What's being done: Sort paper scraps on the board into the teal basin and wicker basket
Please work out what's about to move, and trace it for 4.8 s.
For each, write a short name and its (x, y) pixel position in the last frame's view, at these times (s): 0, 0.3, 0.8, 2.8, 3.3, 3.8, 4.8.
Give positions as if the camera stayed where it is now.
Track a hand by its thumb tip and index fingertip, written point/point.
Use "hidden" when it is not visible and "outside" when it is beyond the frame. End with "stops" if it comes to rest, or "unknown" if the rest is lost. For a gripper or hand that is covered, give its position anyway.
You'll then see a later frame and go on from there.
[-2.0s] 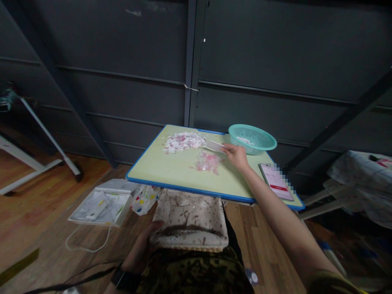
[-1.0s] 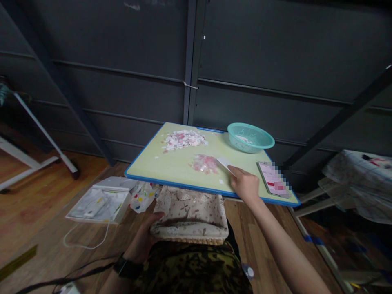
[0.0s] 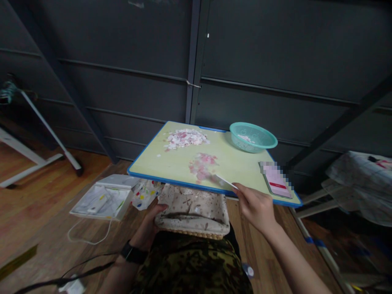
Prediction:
white plastic scraper: (225, 181) (212, 193) (232, 185) (163, 156) (191, 146) (230, 159) (220, 174)
cloth-lined wicker basket: (193, 211) (193, 211) (189, 209) (185, 213) (185, 212) (183, 209) (193, 210)
left hand: (168, 206)/(173, 202) (169, 204)/(172, 198) (164, 204)/(164, 193) (157, 211)/(164, 208) (157, 211)/(162, 210) (158, 208)/(163, 202) (167, 208)/(172, 202)
right hand: (239, 192)/(234, 186) (228, 202)/(220, 194) (244, 192)/(242, 186) (179, 161)/(173, 159) (201, 153)/(198, 151) (239, 165)/(238, 162) (235, 180)/(228, 176)

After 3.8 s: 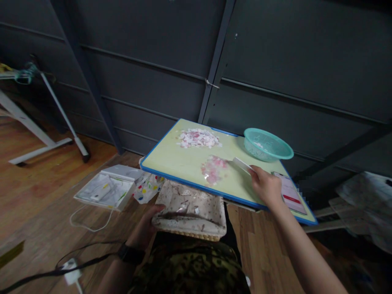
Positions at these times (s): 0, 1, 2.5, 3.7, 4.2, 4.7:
white plastic scraper: (243, 165) (232, 178) (234, 190) (214, 181) (218, 164) (219, 165)
cloth-lined wicker basket: (190, 210) (200, 212) (196, 212) (196, 213) (196, 214) (192, 213)
pile of pink paper scraps: (214, 169) (215, 170) (214, 173) (213, 165) (211, 171) (209, 176)
left hand: (165, 206)/(170, 200) (175, 207)/(180, 201) (172, 205)/(174, 195) (171, 206)/(174, 200) (169, 206)/(174, 199) (167, 208)/(168, 201)
right hand: (251, 172)/(250, 168) (248, 187)/(240, 182) (249, 199)/(244, 191) (223, 179)/(221, 174) (224, 162)/(221, 157) (221, 160)/(218, 156)

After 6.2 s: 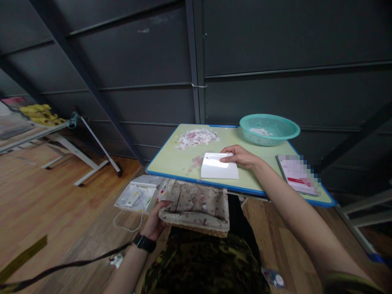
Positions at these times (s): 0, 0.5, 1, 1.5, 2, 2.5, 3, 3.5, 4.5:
white plastic scraper: (219, 166) (210, 162) (199, 159) (200, 166) (210, 156) (207, 159) stops
cloth-lined wicker basket: (194, 207) (189, 206) (183, 205) (188, 208) stops
left hand: (171, 204)/(172, 204) (165, 203)/(168, 201) (160, 201)/(162, 201) (164, 203)/(167, 200) (164, 203)/(167, 202) (165, 204)/(168, 203) (164, 204)/(167, 202) stops
right hand: (222, 163)/(219, 159) (213, 158)/(211, 155) (202, 156)/(201, 154) (203, 162)/(201, 159) (212, 151)/(212, 149) (210, 155)/(208, 152) stops

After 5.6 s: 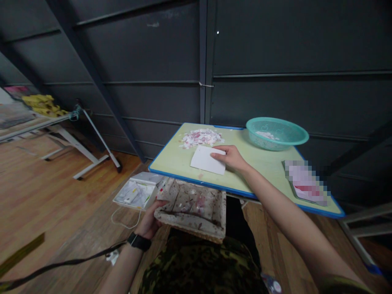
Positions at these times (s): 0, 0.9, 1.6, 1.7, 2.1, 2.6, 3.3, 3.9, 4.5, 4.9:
white plastic scraper: (208, 159) (213, 161) (210, 174) (209, 168) (217, 162) (216, 163) (204, 167) (236, 154) (227, 160) (219, 158)
pile of pink paper scraps: hidden hidden hidden hidden hidden hidden hidden (210, 163) (204, 160) (203, 158)
left hand: (167, 203)/(171, 200) (166, 203)/(169, 201) (167, 204)/(170, 201) (167, 204)/(169, 201) (162, 203)/(163, 202) (164, 203)/(165, 200) (164, 202)/(165, 201) (165, 203)/(167, 201) (170, 204)/(173, 200) (170, 204)/(173, 200)
right hand: (212, 156)/(210, 152) (215, 156)/(214, 153) (215, 170)/(217, 164) (215, 165)/(216, 160) (218, 158)/(222, 155) (220, 159)/(223, 156) (208, 164)/(209, 161) (241, 148)/(241, 145) (233, 157)/(230, 154) (227, 159)/(223, 155)

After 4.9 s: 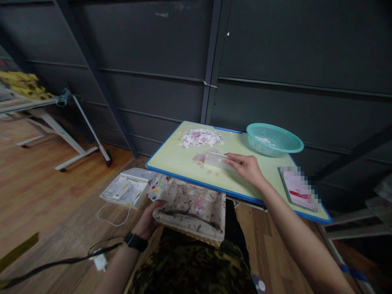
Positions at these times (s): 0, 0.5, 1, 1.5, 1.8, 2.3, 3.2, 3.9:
white plastic scraper: (219, 160) (227, 163) (227, 165) (231, 166) (222, 168) (220, 179) (215, 179) (219, 167)
right hand: (227, 161)/(223, 157) (237, 168)/(232, 163) (238, 169)/(233, 164) (242, 171)/(237, 167) (234, 175)/(228, 170) (234, 183)/(228, 177) (220, 173)/(217, 168) (224, 161)/(222, 158)

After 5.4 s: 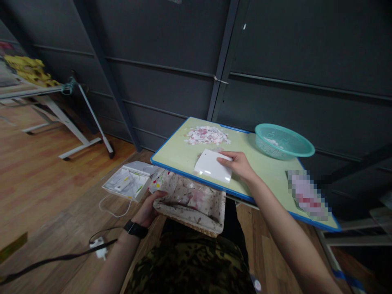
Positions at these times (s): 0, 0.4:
white plastic scraper: (213, 166) (222, 155)
right hand: (218, 160)/(216, 156) (227, 152)/(227, 147)

